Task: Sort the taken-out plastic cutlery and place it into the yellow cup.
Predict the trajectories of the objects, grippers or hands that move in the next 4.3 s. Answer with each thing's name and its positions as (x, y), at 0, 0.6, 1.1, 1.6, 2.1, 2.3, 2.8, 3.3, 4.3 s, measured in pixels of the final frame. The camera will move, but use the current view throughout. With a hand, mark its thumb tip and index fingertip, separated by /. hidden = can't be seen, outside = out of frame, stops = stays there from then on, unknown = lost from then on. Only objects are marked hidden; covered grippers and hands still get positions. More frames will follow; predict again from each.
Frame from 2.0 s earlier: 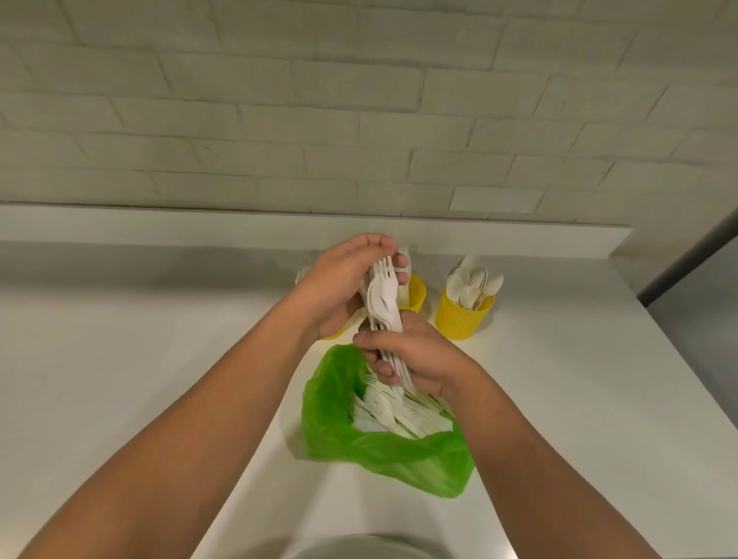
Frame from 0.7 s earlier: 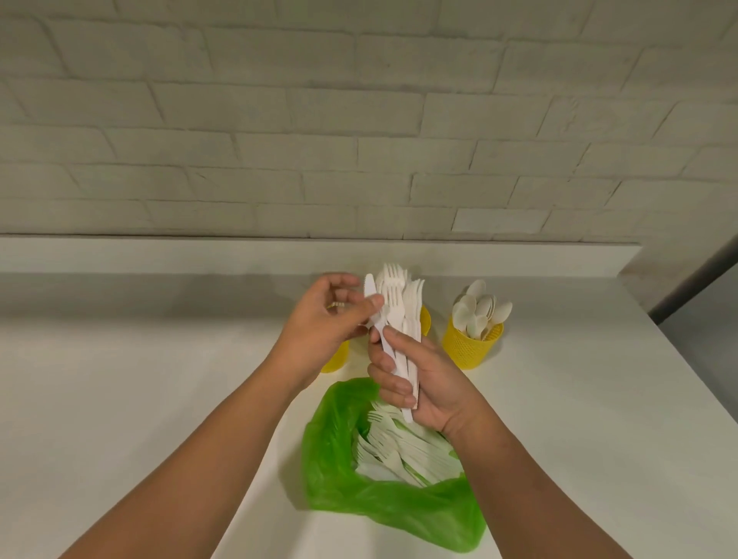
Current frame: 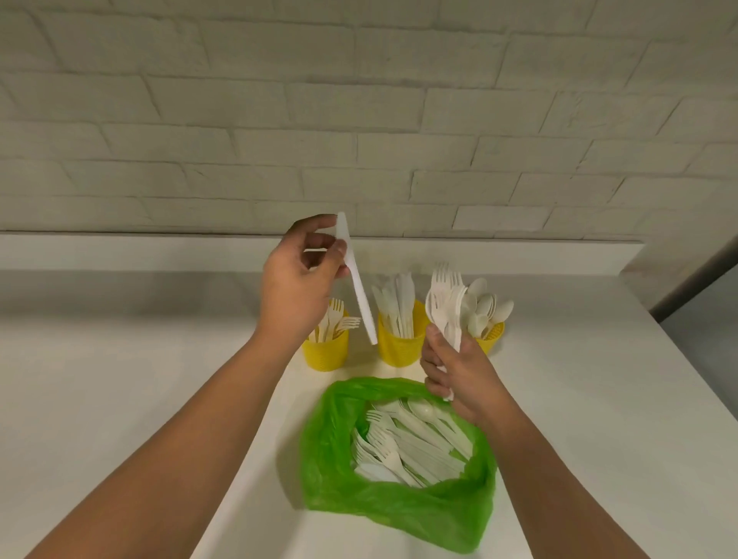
bunch of white plastic forks: (446, 323) (461, 332) (433, 332) (386, 301) (336, 293) (323, 297) (320, 308) (317, 315) hidden
white plastic knife: (356, 278) (402, 310) hidden hidden hidden hidden hidden hidden hidden
left hand: (336, 245)/(333, 224) (404, 296)/(405, 279) (425, 299)/(422, 268) (307, 272)/(318, 258) (311, 347)/(309, 337) (314, 352)/(313, 342) (301, 339)/(298, 325) (316, 308)/(307, 284) (374, 404)/(379, 391)
right hand: (427, 327)/(434, 346) (438, 334)/(443, 361) (402, 342)/(405, 355) (359, 292)/(362, 318) (306, 282)/(312, 295) (300, 297)/(308, 299) (289, 305)/(324, 274) (299, 322)/(324, 275) (412, 435)/(403, 438)

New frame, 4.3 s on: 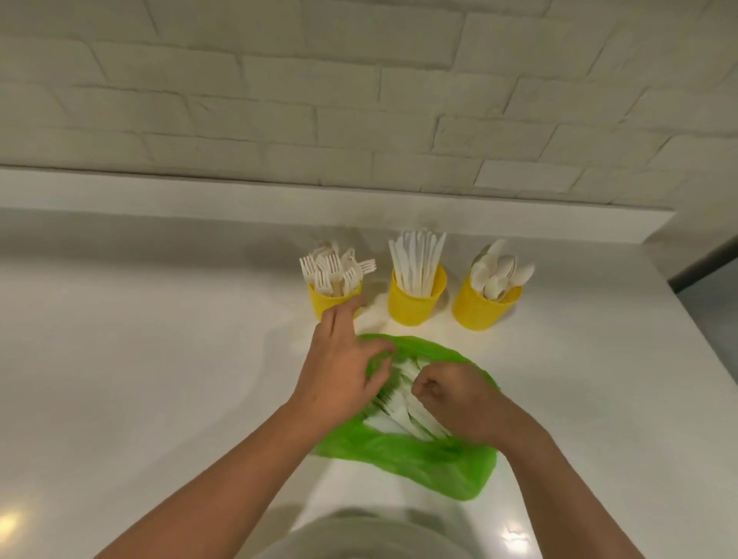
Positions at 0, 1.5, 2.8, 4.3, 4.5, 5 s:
bunch of white plastic cutlery, mostly forks: hidden (398, 406) (398, 398) (438, 291) (436, 301) (430, 305)
left hand: (388, 361)/(392, 348) (362, 399)/(366, 329) (357, 384)/(349, 322) (425, 331)/(409, 335) (425, 322)/(413, 336) (396, 323)/(416, 336)
right hand: (424, 392)/(414, 395) (403, 441)/(403, 400) (402, 430)/(395, 407) (428, 272)/(416, 282) (431, 276)/(413, 278) (420, 283)/(402, 291)

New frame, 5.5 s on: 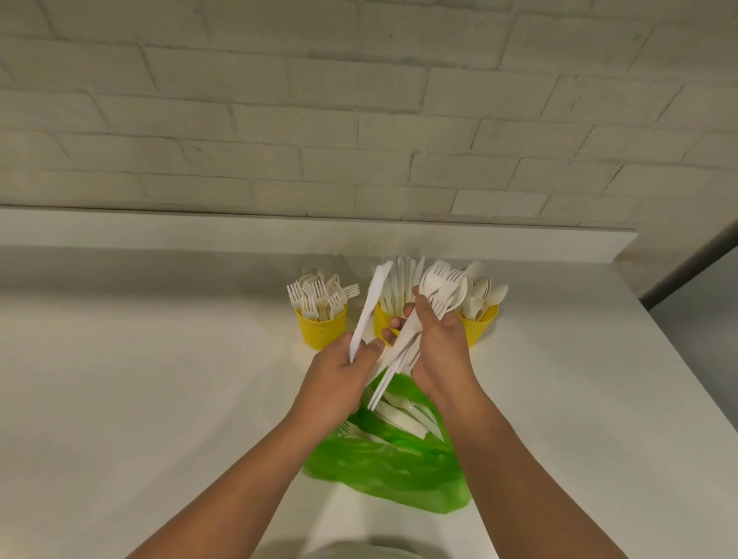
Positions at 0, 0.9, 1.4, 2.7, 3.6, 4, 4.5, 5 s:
bunch of white plastic cutlery, mostly forks: (423, 317) (461, 303) (458, 302) (436, 308) (436, 317) (498, 311) (482, 316) (446, 334)
few white plastic knives: (368, 311) (363, 309) (356, 314) (375, 314) (386, 362) (390, 260) (410, 284) hidden
left hand: (379, 338)/(366, 361) (381, 376)/(361, 363) (371, 367)/(359, 364) (386, 339)/(384, 341) (410, 341)/(405, 359) (399, 255)/(398, 260) (420, 278)/(401, 255) (457, 265)/(470, 281)
right hand: (415, 296)/(408, 293) (459, 272)/(457, 281) (462, 271)/(452, 271) (405, 294)/(412, 303) (400, 314)/(410, 326) (466, 290)/(470, 298) (451, 305)/(455, 307) (406, 327)/(416, 332)

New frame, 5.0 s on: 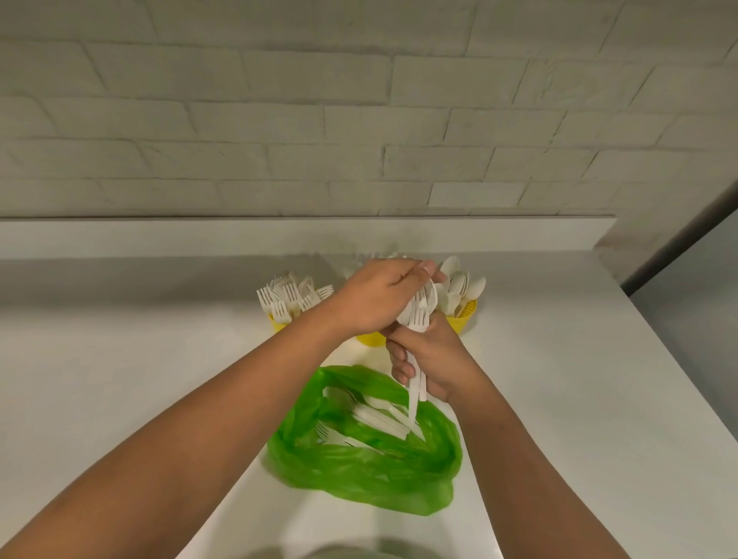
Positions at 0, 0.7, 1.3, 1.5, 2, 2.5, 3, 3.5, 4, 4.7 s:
bunch of white plastic cutlery, mostly forks: (417, 334) (413, 298) (308, 323) (294, 291) (302, 288) (287, 277) (285, 276) (292, 277) (284, 288) (286, 297)
left hand: (426, 263)/(441, 279) (360, 283)/(395, 288) (337, 296)/(326, 280) (309, 305)/(306, 239) (287, 293)/(290, 242) (313, 253)/(308, 240) (307, 251)/(303, 216) (309, 338)/(272, 261) (303, 334)/(276, 267) (307, 337)/(268, 254)
right hand: (378, 328)/(387, 334) (373, 294)/(379, 309) (282, 354)/(282, 355) (276, 321)/(278, 321) (282, 301)/(292, 280) (265, 293)/(265, 286) (278, 289)/(275, 286) (272, 295)/(273, 278) (261, 310)/(267, 286) (280, 270)/(295, 245)

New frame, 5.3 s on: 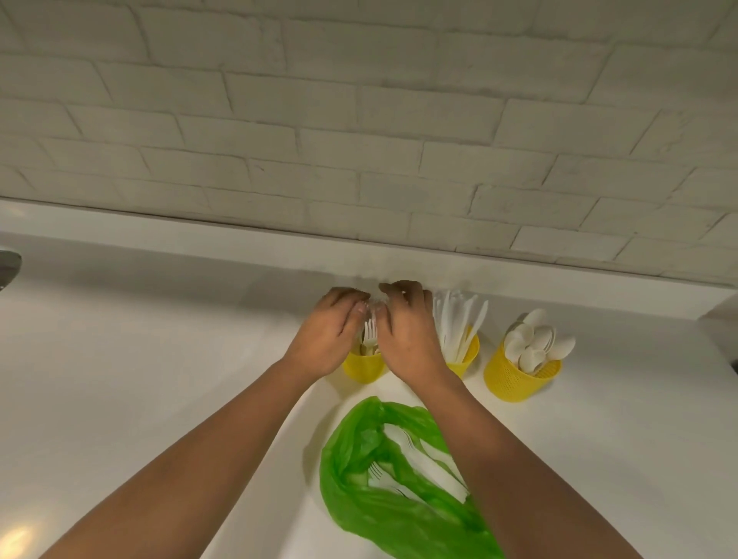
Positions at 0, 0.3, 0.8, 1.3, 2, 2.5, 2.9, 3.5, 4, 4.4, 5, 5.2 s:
green plastic bag: (404, 486) (404, 486) (404, 486) (404, 486) (404, 486) (404, 486) (404, 486) (430, 496) (437, 500) (432, 499) (429, 484) (432, 489)
bunch of white plastic spoons and knives: hidden hidden hidden hidden hidden hidden (438, 479) (426, 458) (426, 449) (441, 448) (519, 434) (497, 437)
left hand: (360, 305)/(366, 294) (360, 304)/(358, 283) (379, 363)/(361, 289) (382, 362)/(366, 289) (376, 372)/(368, 295) (375, 372)/(371, 291) (381, 391)/(373, 364) (376, 473)/(376, 400) (399, 466)/(382, 405) (374, 465)/(367, 397) (356, 472)/(362, 400) (379, 465)/(366, 401)
right hand: (385, 303)/(382, 297) (389, 318)/(390, 298) (391, 323)/(390, 302) (399, 333)/(394, 308) (393, 333)/(396, 301) (397, 331)/(399, 301) (441, 370)/(429, 362) (432, 493)/(461, 453) (432, 483)/(438, 438) (444, 476)/(444, 451) (485, 435)/(490, 419) (460, 447)/(465, 411)

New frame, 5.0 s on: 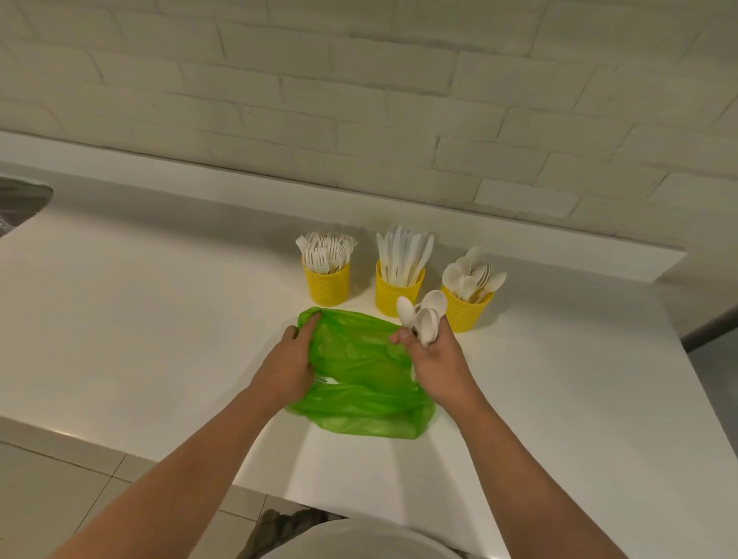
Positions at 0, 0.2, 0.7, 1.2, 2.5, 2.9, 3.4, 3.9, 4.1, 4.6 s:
green plastic bag: (362, 376) (361, 376) (362, 371) (364, 369) (355, 362) (340, 364) (340, 344) (324, 370) stops
bunch of white plastic spoons and knives: (423, 323) (400, 319) (361, 364) (359, 371) (342, 373) (383, 350) (427, 291) (381, 276) (364, 275) (380, 283)
left hand: (305, 363)/(316, 309) (322, 357)/(317, 307) (332, 440)/(332, 413) (317, 437)/(316, 415) (319, 387)/(319, 379) (300, 372)/(329, 352) (281, 376)/(291, 382) (338, 243)/(338, 220) (371, 191)/(390, 189) (363, 220)/(379, 226)
right hand: (402, 329)/(407, 315) (374, 329)/(385, 307) (360, 390)/(370, 375) (356, 393)/(365, 382) (343, 397)/(354, 382) (363, 368)/(365, 346) (410, 284)/(419, 272) (358, 277)/(363, 265) (336, 270)/(345, 265) (354, 277)/(358, 271)

